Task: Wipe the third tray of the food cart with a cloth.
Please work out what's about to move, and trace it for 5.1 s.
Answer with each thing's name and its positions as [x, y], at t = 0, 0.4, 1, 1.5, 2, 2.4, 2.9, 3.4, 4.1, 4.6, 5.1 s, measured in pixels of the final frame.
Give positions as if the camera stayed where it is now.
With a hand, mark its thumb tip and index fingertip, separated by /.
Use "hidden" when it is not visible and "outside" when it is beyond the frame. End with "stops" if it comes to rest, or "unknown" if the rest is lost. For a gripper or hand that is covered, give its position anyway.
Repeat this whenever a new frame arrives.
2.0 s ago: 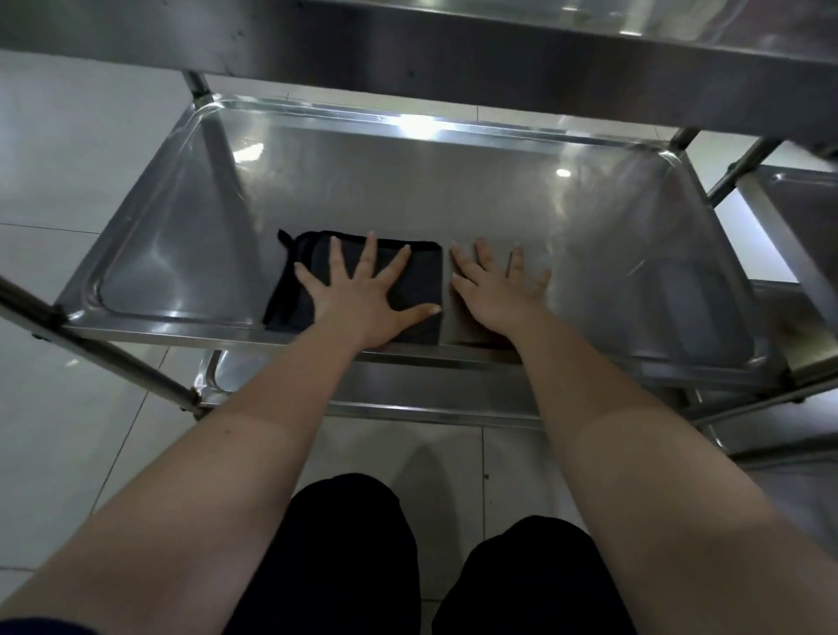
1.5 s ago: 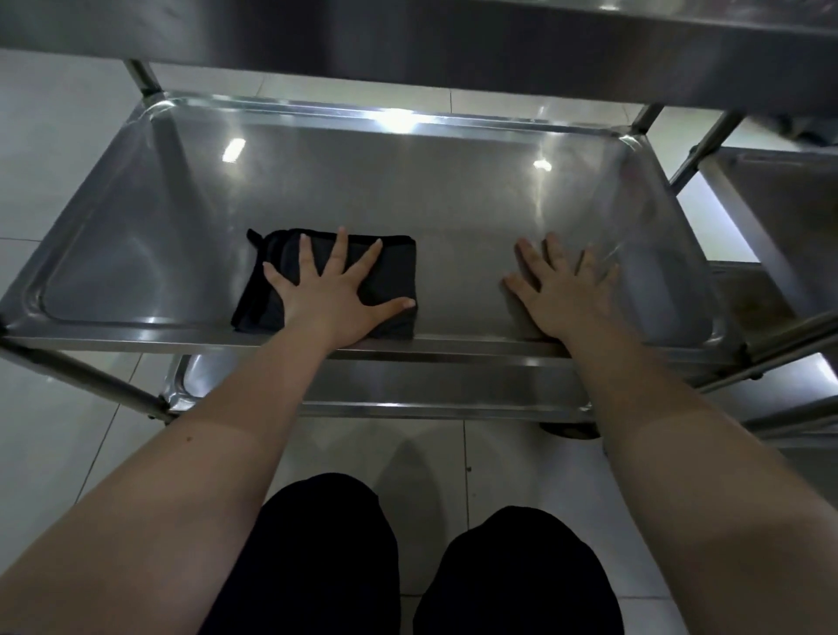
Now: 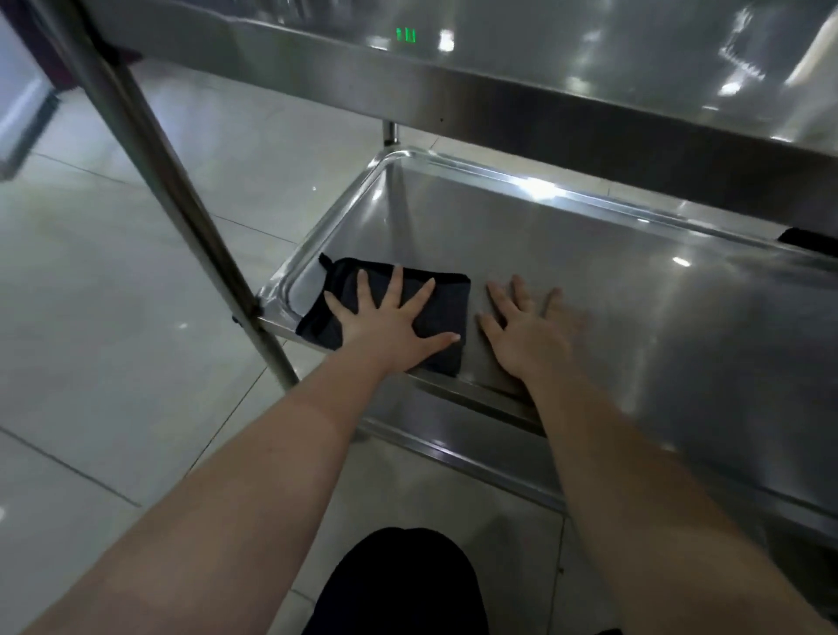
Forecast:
dark folded cleaning cloth: [390, 314] [347, 293] [347, 303] [357, 280] [371, 314] [390, 319] [543, 356] [543, 356] outside [651, 577] [648, 524]
left hand: [456, 336]/[430, 278] [406, 305]/[388, 254] [402, 321]/[383, 267] [420, 295]/[399, 245] [428, 347]/[416, 286] [459, 351]/[435, 285] [626, 385]/[589, 323] [558, 339]/[565, 294] outside [632, 549]/[635, 538] [634, 469]/[631, 445]
right hand: [480, 310]/[492, 278] [472, 315]/[489, 281] [472, 316]/[487, 282] [478, 326]/[490, 286] [477, 321]/[491, 282] [611, 370]/[628, 332] [651, 345]/[647, 329] [570, 332]/[580, 317] outside [692, 606]/[690, 594] [678, 498]/[698, 473]

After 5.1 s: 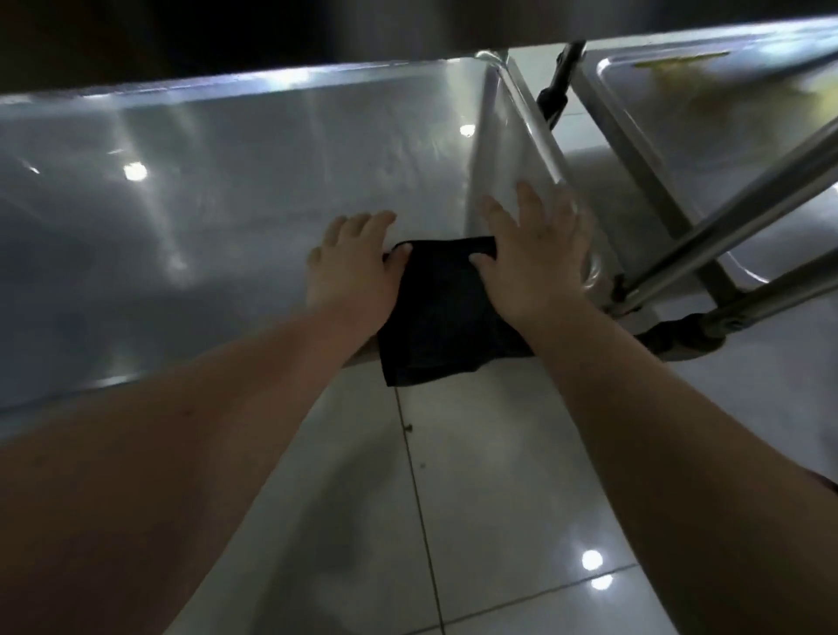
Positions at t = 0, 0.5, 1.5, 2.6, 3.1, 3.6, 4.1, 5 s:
dark folded cleaning cloth: [456, 308] [465, 225] [521, 264] [526, 261] [416, 278] [408, 275] [331, 199] [374, 278]
left hand: [400, 241]/[388, 209] [360, 262]/[350, 221] [387, 238]/[374, 200] [393, 238]/[384, 200] [296, 269]/[288, 224] [201, 276]/[197, 234] [204, 280]/[196, 235] [207, 281]/[200, 236]
right hand: [474, 246]/[485, 194] [413, 218]/[429, 174] [473, 276]/[487, 223] [479, 275]/[489, 221] [357, 300]/[376, 238] [361, 291]/[377, 236] [271, 209]/[294, 164] [334, 291]/[344, 236]

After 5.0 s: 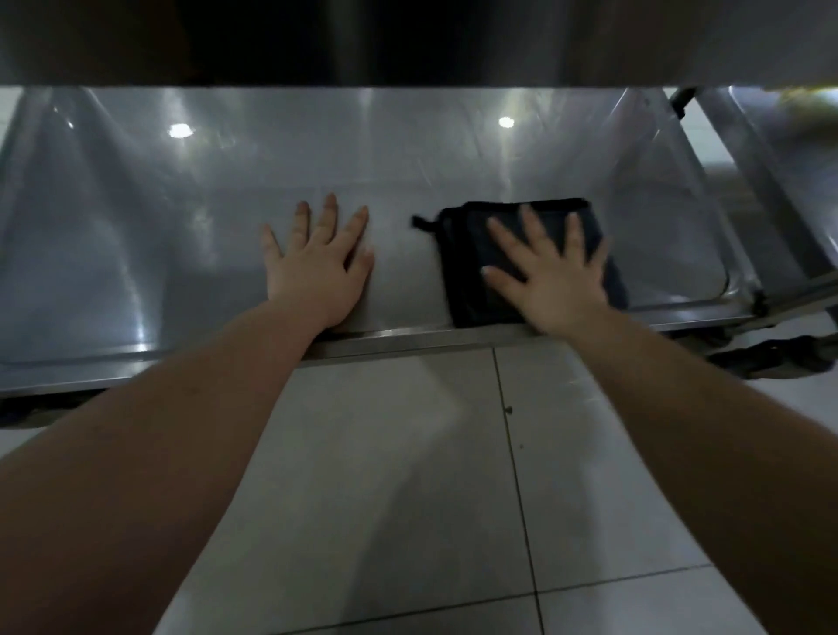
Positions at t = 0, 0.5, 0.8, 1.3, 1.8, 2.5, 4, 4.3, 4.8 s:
dark folded cleaning cloth: [526, 262] [489, 263] [403, 270] [406, 269] [303, 280] [244, 280] [26, 307] [35, 330] [57, 251]
left hand: [370, 245]/[363, 202] [313, 265]/[302, 217] [283, 261]/[278, 214] [241, 260]/[239, 218] [359, 281]/[353, 231] [318, 296]/[290, 227] [131, 305]/[101, 244] [148, 333]/[111, 265] [163, 263]/[129, 203]
right hand: [487, 270]/[498, 219] [427, 274]/[446, 222] [350, 284]/[368, 230] [351, 278]/[381, 222] [396, 265]/[406, 230] [373, 283]/[384, 238] [220, 289]/[245, 228] stops

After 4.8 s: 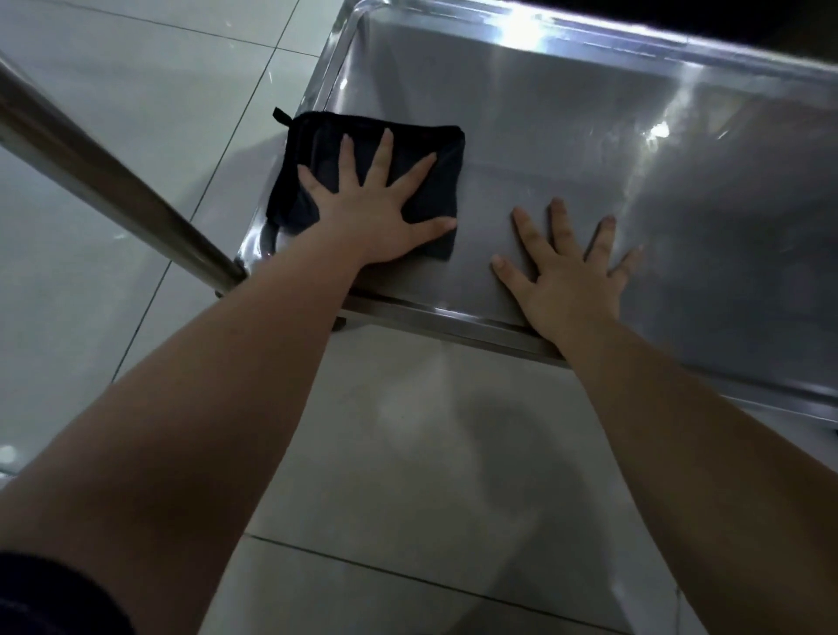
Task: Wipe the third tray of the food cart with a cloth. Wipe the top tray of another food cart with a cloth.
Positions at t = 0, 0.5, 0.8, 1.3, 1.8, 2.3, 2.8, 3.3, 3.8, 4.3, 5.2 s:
dark folded cleaning cloth: [368, 186] [364, 239] [463, 252] [617, 272] [631, 278] outside hidden hidden hidden hidden hidden
left hand: [456, 220]/[429, 154] [451, 282]/[427, 205] [556, 302]/[533, 221] [704, 295]/[669, 238] [624, 243]/[649, 190] outside unknown
right hand: [495, 258]/[520, 206] [663, 294]/[682, 245] [687, 301]/[704, 250] [742, 264]/[740, 240] [663, 255]/[673, 232] outside unknown

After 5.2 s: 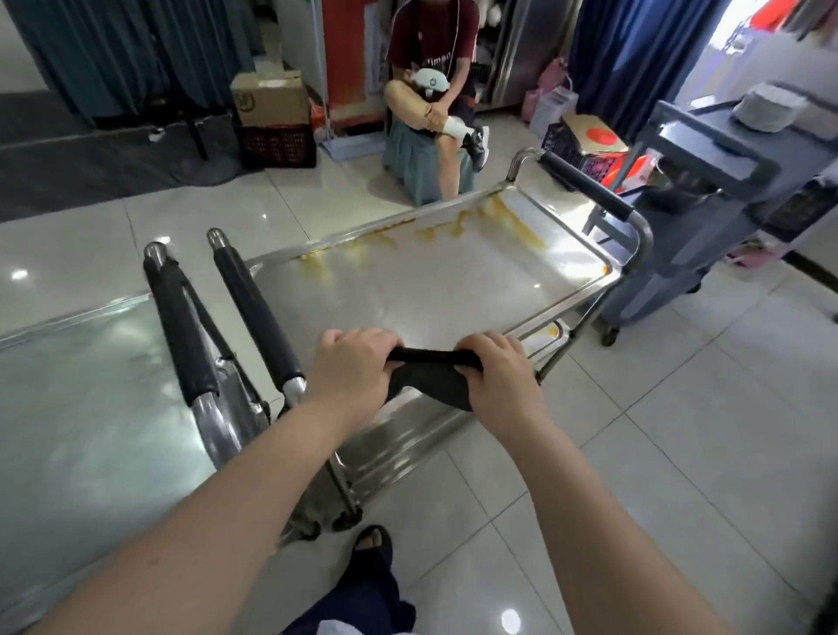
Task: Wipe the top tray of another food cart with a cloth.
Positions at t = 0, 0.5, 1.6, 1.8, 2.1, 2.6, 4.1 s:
dark folded cleaning cloth: [427, 373] [406, 322] [397, 358] [398, 356] [393, 360] [338, 282] [345, 250]
left hand: [390, 353]/[398, 350] [382, 309]/[386, 308] [319, 335]/[306, 312] [316, 338]/[297, 320] [315, 343]/[297, 333] [317, 348]/[294, 333] [315, 329]/[290, 317]
right hand: [465, 357]/[456, 350] [432, 306]/[423, 304] [387, 365]/[369, 344] [383, 373]/[366, 344] [378, 379]/[366, 357] [325, 303]/[314, 279] [342, 266]/[338, 245]

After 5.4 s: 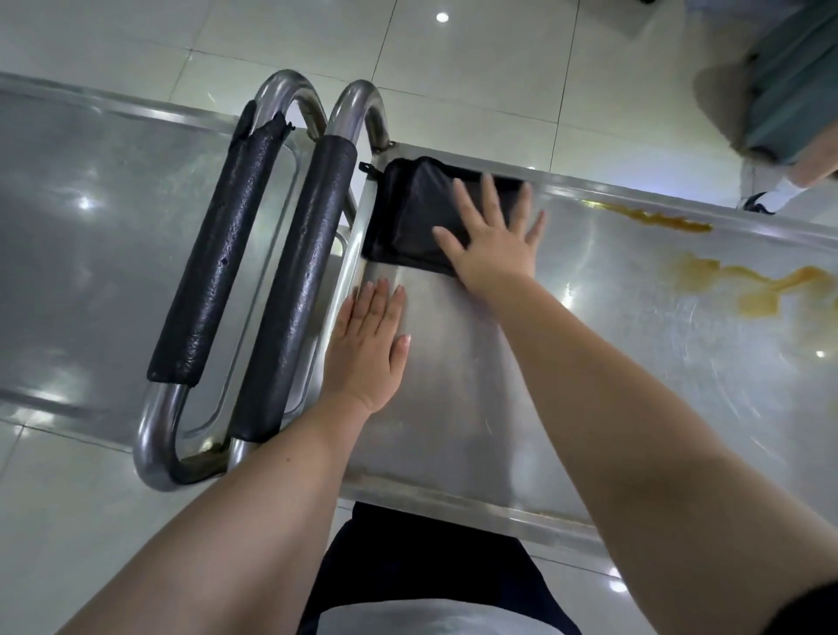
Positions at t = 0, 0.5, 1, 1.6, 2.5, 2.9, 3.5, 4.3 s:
dark folded cleaning cloth: [443, 219] [453, 210] [441, 321] [441, 208] [392, 428] [416, 298] [419, 391] [550, 449]
left hand: [399, 334]/[392, 290] [530, 211]/[517, 163] [516, 340]/[500, 284] [511, 222]/[498, 172] [466, 449]/[441, 384] [489, 312]/[466, 256] [496, 428]/[474, 357] [636, 484]/[601, 409]
right hand: [439, 228]/[461, 185] [547, 254]/[554, 220] [545, 253]/[554, 218] [520, 276]/[532, 231] [509, 347]/[518, 298] [507, 347]/[516, 298] [517, 333]/[526, 286] [622, 373]/[626, 321]

